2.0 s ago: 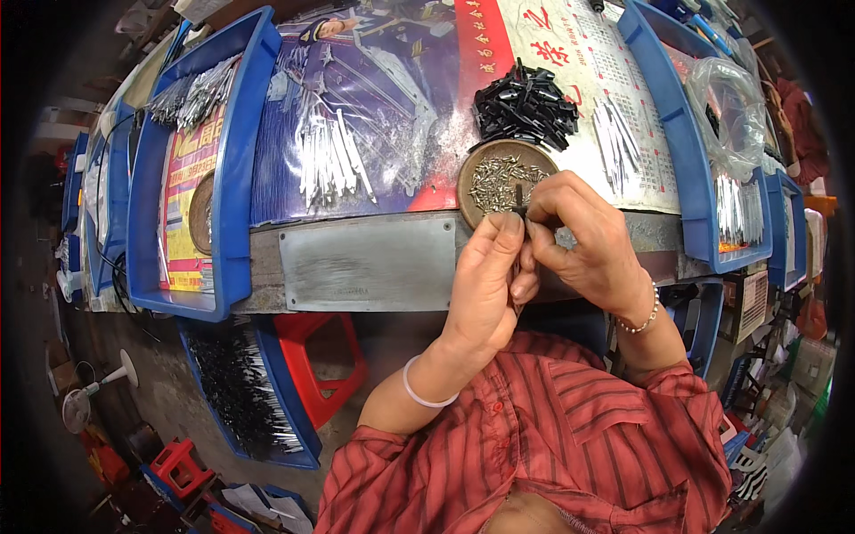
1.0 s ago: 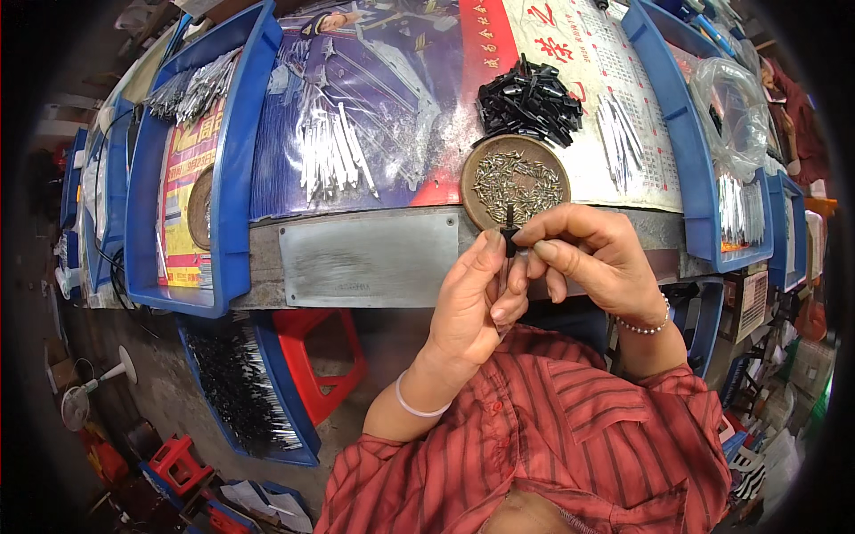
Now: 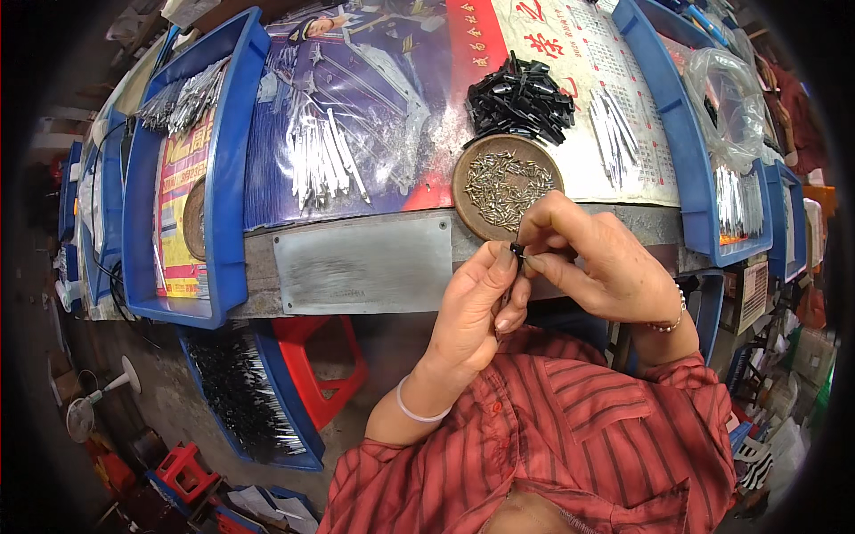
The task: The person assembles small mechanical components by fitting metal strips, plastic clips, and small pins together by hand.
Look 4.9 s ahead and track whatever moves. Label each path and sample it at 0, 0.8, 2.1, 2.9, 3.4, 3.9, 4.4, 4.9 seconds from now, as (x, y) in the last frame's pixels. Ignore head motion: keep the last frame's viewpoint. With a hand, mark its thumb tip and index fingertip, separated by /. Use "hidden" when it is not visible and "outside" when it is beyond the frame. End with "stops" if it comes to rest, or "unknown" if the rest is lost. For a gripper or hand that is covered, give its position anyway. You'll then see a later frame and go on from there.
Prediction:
metal compass assembly with black head: (516, 263) (508, 274) (516, 258) (482, 299) (378, 266) (322, 25) (317, 11) (327, 8)
left hand: (500, 250)/(518, 261) (498, 265)/(508, 269) (500, 251)/(520, 266) (474, 269)/(511, 279) (346, 253)/(388, 229) (365, 283)/(341, 256) (366, 279)/(343, 255) (359, 269)/(340, 248)
right hand: (542, 261)/(535, 234) (536, 274)/(528, 240) (530, 260)/(526, 228) (523, 228)/(510, 210) (454, 217)/(448, 196) (350, 26)/(352, 15) (348, 7)/outside (377, 10)/outside

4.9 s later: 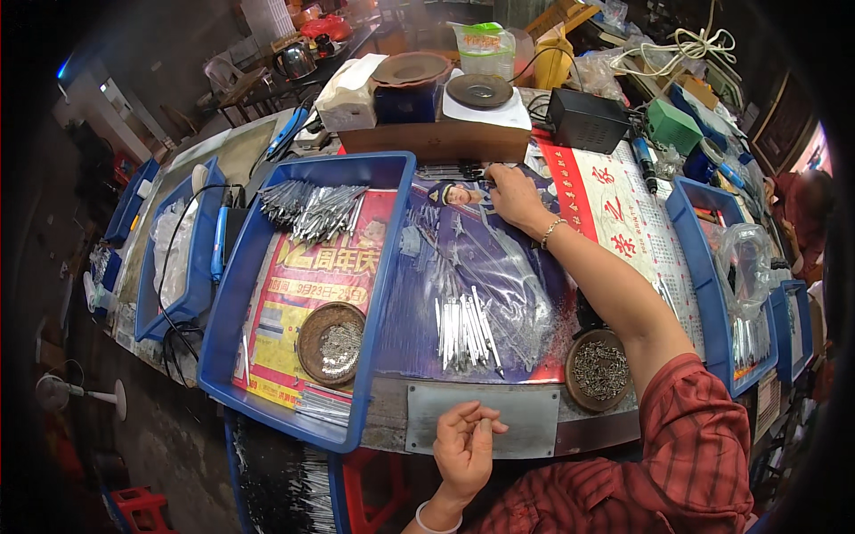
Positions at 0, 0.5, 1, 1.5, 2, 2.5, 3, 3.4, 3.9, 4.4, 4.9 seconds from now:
left hand: (485, 422)/(474, 404) (484, 425)/(473, 407) (453, 414)/(451, 399) (453, 397)/(451, 384) (457, 390)/(457, 379) (464, 371)/(464, 361) (450, 373)/(449, 361) (443, 395)/(448, 382) (469, 401)/(474, 392) (491, 328)/(486, 316) (493, 349)/(488, 324)
right hand: (498, 189)/(491, 175) (491, 194)/(483, 188) (546, 284)/(545, 263) unknown

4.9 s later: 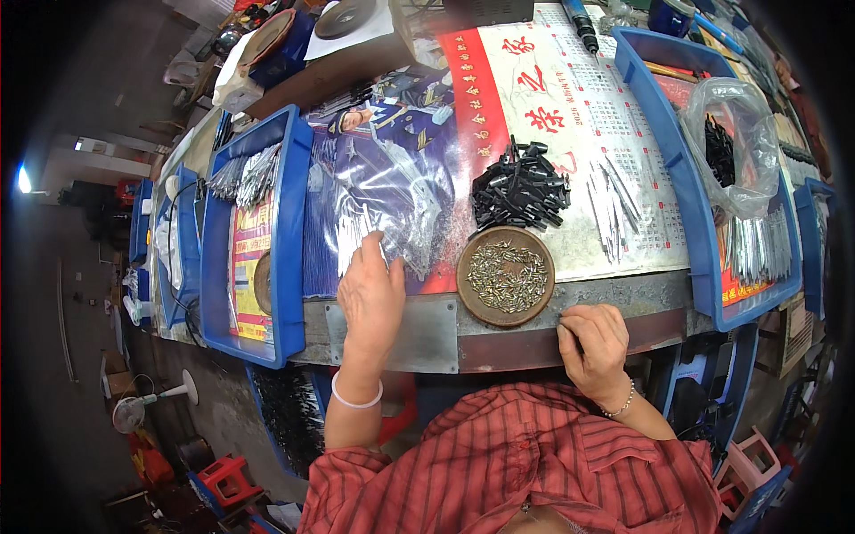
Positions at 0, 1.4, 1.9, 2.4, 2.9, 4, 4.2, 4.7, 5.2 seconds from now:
silver metal strip: hidden (441, 386) (484, 366) (504, 383) (503, 397) (476, 381) (469, 377) (484, 383) (511, 386)
silver metal strip: hidden hidden (573, 301) (545, 348) (521, 384) (486, 364) (502, 374) (531, 400) (532, 388)
left hand: (395, 261)/(381, 238) (434, 382)/(447, 378) (493, 370)/(510, 364) (500, 376)/(517, 388) (527, 406)/(528, 405) (491, 377)/(494, 386) (484, 376)/(485, 391) (482, 386)/(494, 378) (503, 393)/(509, 387)
right hand: (564, 327)/(571, 322) (629, 160)/(624, 148) (582, 309)/(572, 291) (535, 398)/(529, 382) (516, 384)/(513, 382) (509, 428)/(515, 423) (500, 438)/(512, 434) (536, 413)/(531, 399) (527, 393)/(523, 383)

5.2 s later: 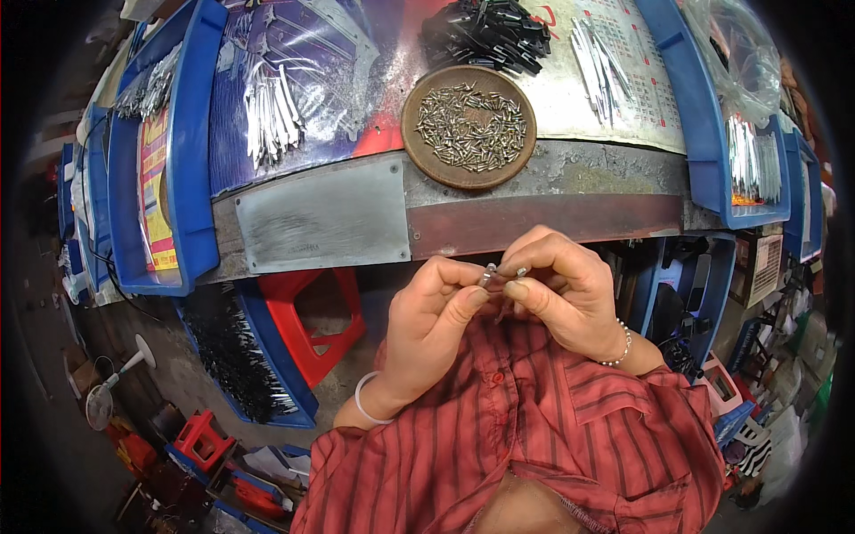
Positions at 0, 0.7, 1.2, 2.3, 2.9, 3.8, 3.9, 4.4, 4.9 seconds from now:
silver metal strip: (488, 275) (508, 295) (492, 321) (491, 296) (480, 290) (476, 320) (462, 317) (476, 291) (491, 299)
silver metal strip: (520, 275) (517, 290) (497, 317) (497, 295) (487, 290) (483, 321) (469, 317) (482, 290) (497, 299)
black plastic clip: hidden hidden hidden hidden hidden hidden outside (497, 230) (499, 253)
left hand: (479, 285)/(484, 278) (502, 306)/(494, 301) (503, 291)/(496, 289) (489, 262)/(497, 270) (463, 252)/(509, 277) (466, 287)/(498, 309) (453, 286)/(490, 307) (462, 257)/(497, 276) (475, 266)/(513, 285)
right hand: (515, 282)/(506, 269) (506, 301)/(509, 285) (496, 255)/(499, 259) (478, 217)/(497, 232) (504, 186)/(504, 196) outside outside (497, 186)/(498, 196) (503, 206)/(497, 225)

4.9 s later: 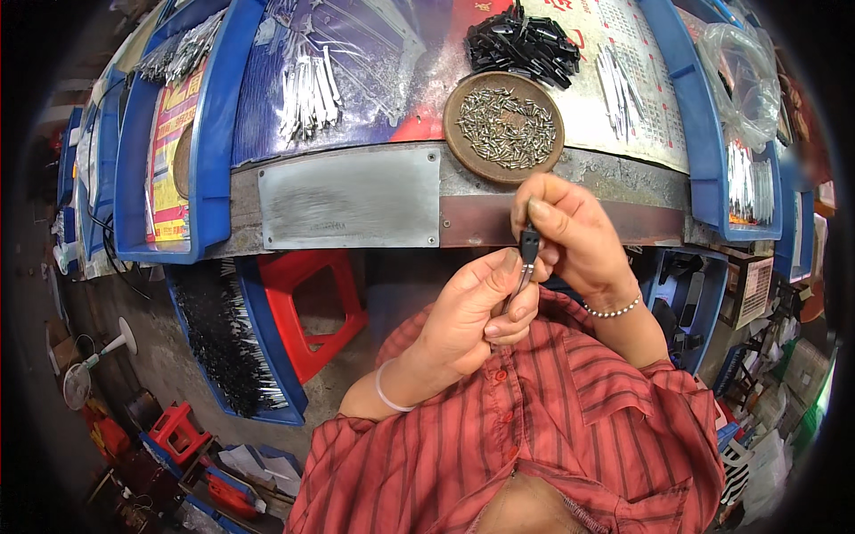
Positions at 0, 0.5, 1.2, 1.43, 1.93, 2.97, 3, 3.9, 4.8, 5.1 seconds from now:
silver metal strip: (518, 287) (513, 305) (507, 295) (501, 284) (485, 282) hidden hidden hidden hidden hidden
silver metal strip: (524, 287) (519, 305) (513, 295) (505, 284) (490, 282) hidden hidden hidden hidden hidden
black plastic clip: (529, 243) (524, 265) (515, 260) (508, 250) (493, 237) (498, 226) (499, 227) (522, 259) (509, 255) (500, 238)
left hand: (506, 254)/(539, 275) (496, 256)/(536, 280) (490, 250)/(523, 274) (480, 241)/(515, 265) (468, 239)/(506, 251) (473, 228)/(504, 245) (472, 229)/(505, 245) (504, 270)/(528, 269) (491, 265)/(519, 258) (481, 252)/(507, 259)
right hand: (538, 199)/(529, 217) (535, 231)/(525, 243) (524, 221)/(514, 238) (515, 212)/(503, 225) (531, 135)/(536, 114) (513, 238)/(517, 226) (512, 239)/(517, 227) (522, 276)/(507, 258) (503, 274)/(499, 268) (498, 247)/(489, 246)

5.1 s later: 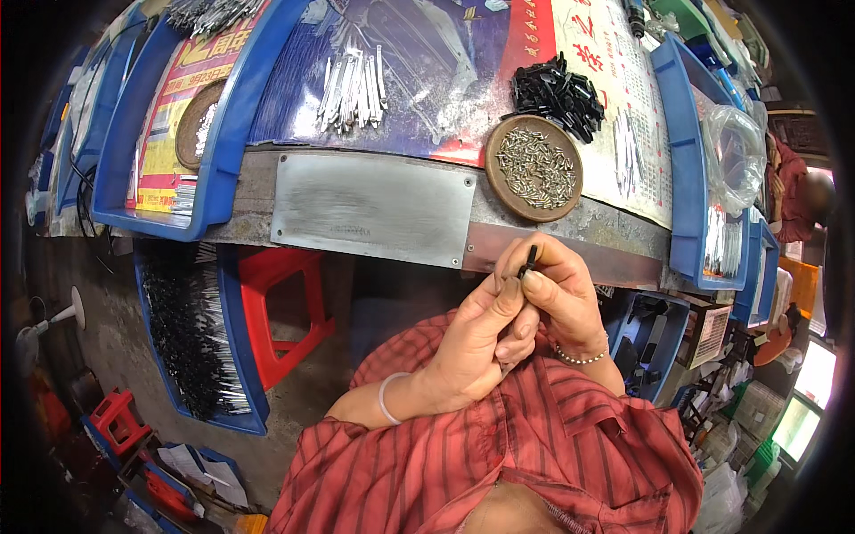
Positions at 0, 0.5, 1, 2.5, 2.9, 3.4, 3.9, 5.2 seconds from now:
silver metal strip: hidden hidden (504, 312) hidden hidden hidden hidden outside
silver metal strip: hidden hidden (509, 312) hidden hidden hidden hidden outside
black plastic clip: (526, 268) (536, 280) (517, 272) (520, 260) (524, 263) (527, 259) (537, 258) outside
left hand: (507, 279)/(527, 288) (515, 278)/(546, 296) (494, 269)/(529, 288) (502, 264)/(518, 268) (508, 265)/(521, 267) (508, 265)/(525, 267) (515, 261)/(541, 260) (384, 194)/(352, 155)
right hand: (527, 276)/(515, 275) (561, 207)/(550, 201) (549, 153)/(553, 146) (531, 272)/(535, 253) (533, 277)/(542, 260) (536, 274)/(544, 250) (537, 277)/(533, 258) outside

